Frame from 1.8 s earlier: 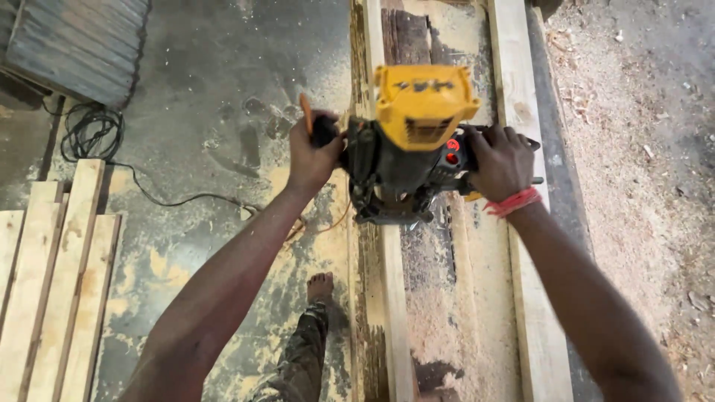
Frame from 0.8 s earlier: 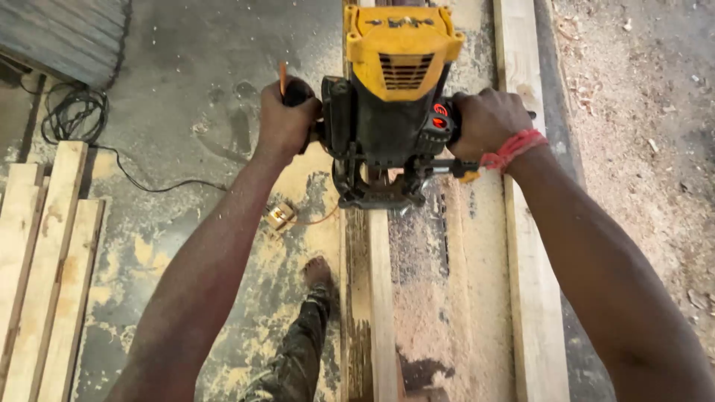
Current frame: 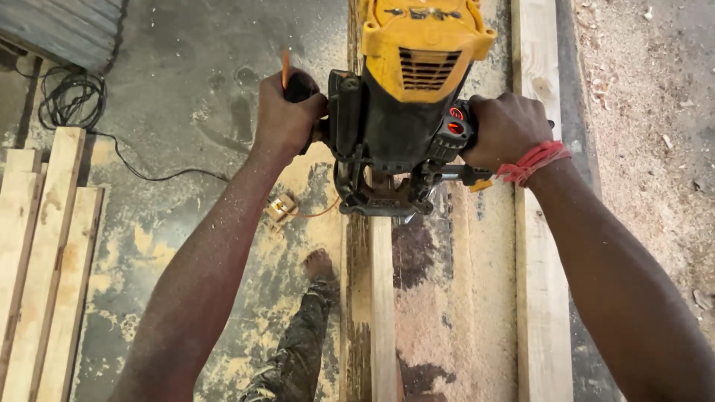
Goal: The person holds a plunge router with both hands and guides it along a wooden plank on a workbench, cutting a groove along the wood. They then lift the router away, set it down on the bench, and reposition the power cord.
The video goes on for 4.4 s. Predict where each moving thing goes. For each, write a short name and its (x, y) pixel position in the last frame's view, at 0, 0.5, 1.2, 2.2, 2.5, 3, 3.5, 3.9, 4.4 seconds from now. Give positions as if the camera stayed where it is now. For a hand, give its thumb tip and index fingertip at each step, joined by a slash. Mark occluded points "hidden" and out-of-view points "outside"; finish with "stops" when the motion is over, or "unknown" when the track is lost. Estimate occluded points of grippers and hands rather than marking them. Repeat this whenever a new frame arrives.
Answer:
yellow and black plunge router: (400, 114) (398, 120) (400, 123) (395, 117) (396, 115) (396, 109) (395, 102) (395, 97) (394, 91)
orange power cord: (286, 67) (284, 75) (284, 77) (282, 74) (283, 73) (283, 66) (284, 60) (284, 56) (283, 48)
left hand: (323, 99)/(315, 98) (320, 105)/(312, 103) (321, 109)/(312, 105) (315, 103)/(310, 93) (317, 101)/(309, 91) (315, 94)/(309, 83) (315, 88)/(309, 78) (315, 83)/(309, 72) (313, 78)/(310, 67)
right hand: (465, 143)/(478, 127) (456, 149)/(473, 126) (459, 147)/(474, 129) (461, 139)/(472, 121) (461, 139)/(475, 122) (462, 133)/(474, 114) (461, 125)/(473, 109) (459, 121)/(473, 107) (461, 116)/(471, 99)

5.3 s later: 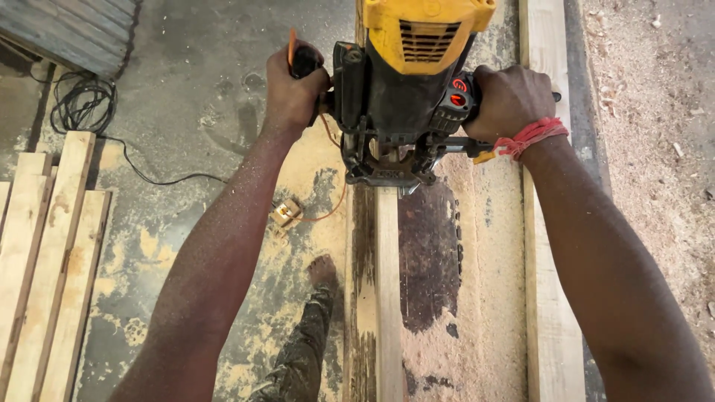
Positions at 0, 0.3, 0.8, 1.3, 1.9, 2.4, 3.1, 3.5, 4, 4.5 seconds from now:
yellow and black plunge router: (402, 89) (403, 89) (402, 73) (401, 87) (409, 123) (408, 132) (405, 135) (406, 138) (406, 138) (404, 131)
orange power cord: (292, 47) (292, 45) (294, 33) (294, 41) (296, 76) (292, 87) (289, 90) (290, 93) (290, 94) (290, 86)
left hand: (322, 74)/(318, 64) (323, 73)/(318, 64) (327, 55)/(321, 51) (329, 60)/(324, 70) (331, 105)/(324, 101) (328, 115)/(320, 110) (325, 120)/(318, 111) (325, 121)/(318, 113) (324, 121)/(316, 110) (324, 116)/(315, 104)
right hand: (469, 110)/(481, 96) (469, 111)/(481, 95) (465, 104)/(478, 90) (470, 114)/(479, 101) (476, 154)/(488, 133) (467, 160)/(486, 139) (469, 159)/(484, 140) (467, 159)/(484, 140) (469, 160)/(482, 139) (465, 150)/(481, 130)

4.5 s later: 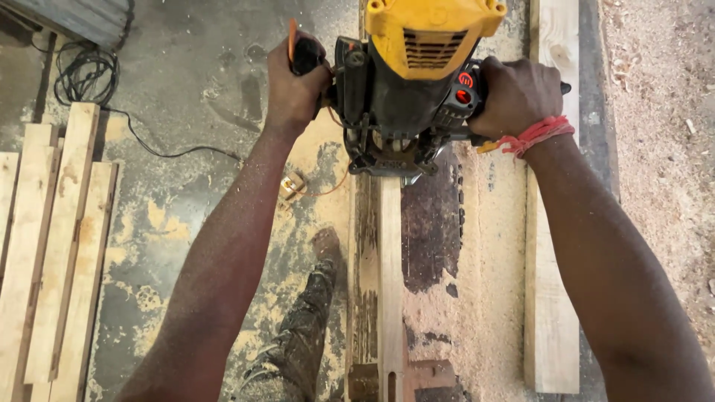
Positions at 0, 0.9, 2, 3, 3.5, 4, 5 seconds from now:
yellow and black plunge router: (407, 87) (407, 76) (406, 57) (411, 15) (413, 35) (411, 69) (409, 86)
orange power cord: (292, 39) (293, 28) (293, 13) outside (296, 0) (295, 28) (290, 46)
left hand: (326, 71)/(317, 58) (326, 56)/(318, 43) (325, 39)/(318, 26) outside (333, 18)/(325, 30) (330, 53)/(324, 53) (326, 76)/(319, 66)
right hand: (468, 107)/(485, 87) (474, 98)/(484, 71) (472, 83)/(483, 61) (469, 56)/(484, 40) (477, 74)/(489, 60) (477, 102)/(490, 86) (469, 114)/(486, 94)

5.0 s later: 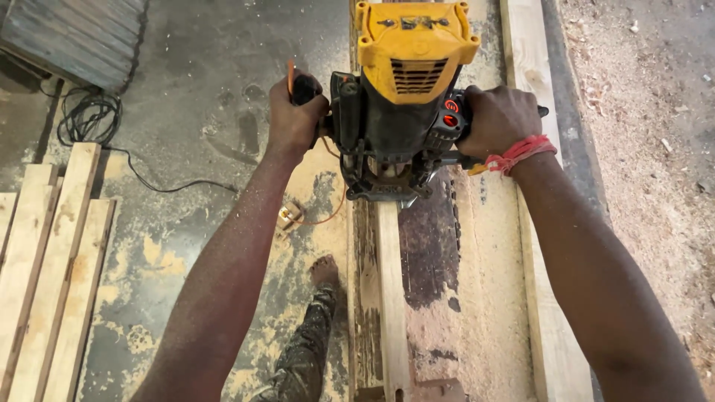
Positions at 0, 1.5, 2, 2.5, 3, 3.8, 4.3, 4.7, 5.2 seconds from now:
yellow and black plunge router: (399, 107) (399, 118) (400, 119) (401, 125) (399, 127) (397, 119) (399, 106) (400, 102) (401, 98)
orange power cord: (290, 76) (291, 86) (289, 91) (289, 94) (289, 97) (289, 94) (290, 84) (291, 81) (293, 75)
left hand: (323, 101)/(316, 93) (323, 109)/(314, 99) (324, 111)/(316, 102) (322, 120)/(318, 108) (320, 124)/(316, 112) (320, 111)/(316, 102) (321, 103)/(318, 93) (321, 100)/(318, 89) (323, 94)/(321, 85)
right hand: (456, 131)/(470, 112) (444, 143)/(470, 116) (441, 145)/(472, 122) (435, 149)/(470, 124) (442, 147)/(470, 130) (437, 146)/(468, 123) (435, 140)/(469, 119) (439, 133)/(467, 117) (446, 126)/(467, 109)

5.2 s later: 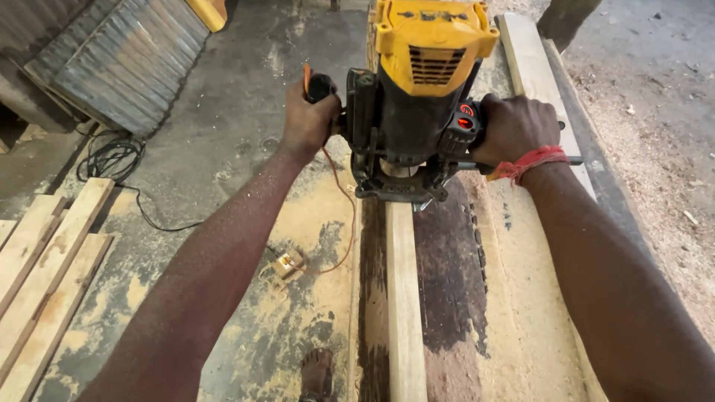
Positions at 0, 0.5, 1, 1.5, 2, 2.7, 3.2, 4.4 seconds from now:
yellow and black plunge router: (416, 107) (413, 102) (413, 99) (412, 96) (413, 96) (414, 75) (417, 50) (419, 56)
orange power cord: (307, 78) (307, 72) (307, 67) (308, 64) (308, 62) (314, 45) (326, 14) (337, 31)
left hand: (336, 100)/(334, 92) (335, 97)/(331, 86) (334, 93)/(330, 82) (335, 89)/(331, 78) (336, 86)/(332, 79) (344, 57)/(339, 51) (355, 21)/(350, 36) (360, 36)/(359, 50)
right hand: (463, 139)/(484, 123) (470, 130)/(486, 115) (474, 128)/(489, 111) (474, 126)/(490, 110) (474, 125)/(490, 109) (475, 105)/(481, 87) (480, 83)/(488, 67) (477, 86)/(488, 78)

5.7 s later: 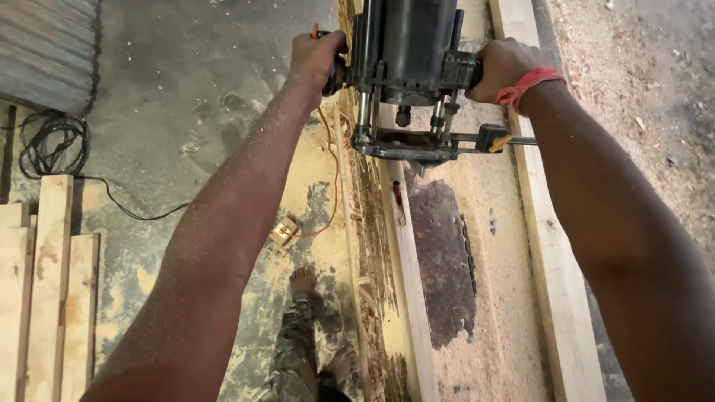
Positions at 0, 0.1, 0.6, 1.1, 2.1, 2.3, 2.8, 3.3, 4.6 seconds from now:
yellow and black plunge router: (409, 65) (412, 64) (413, 69) (409, 69) (402, 69) (402, 72) (411, 79) (476, 156) (488, 196)
orange power cord: (315, 31) (317, 33) (321, 44) (317, 50) (312, 46) (315, 48) (329, 46) (350, 138) (390, 137)
left hand: (343, 35)/(344, 49) (345, 34)/(347, 47) (347, 48)/(350, 60) (343, 55)/(346, 67) (337, 53)/(340, 63) (341, 55)/(342, 68) (351, 53)/(351, 56) (473, 48)/(456, 63) (429, 119)/(402, 130)
right hand: (474, 92)/(484, 76) (472, 93)/(483, 77) (469, 95)/(483, 83) (466, 92)/(479, 78) (461, 91)/(471, 82) (458, 95)/(469, 86) (463, 105)/(473, 97) (510, 197)/(507, 196) (554, 303)/(546, 295)

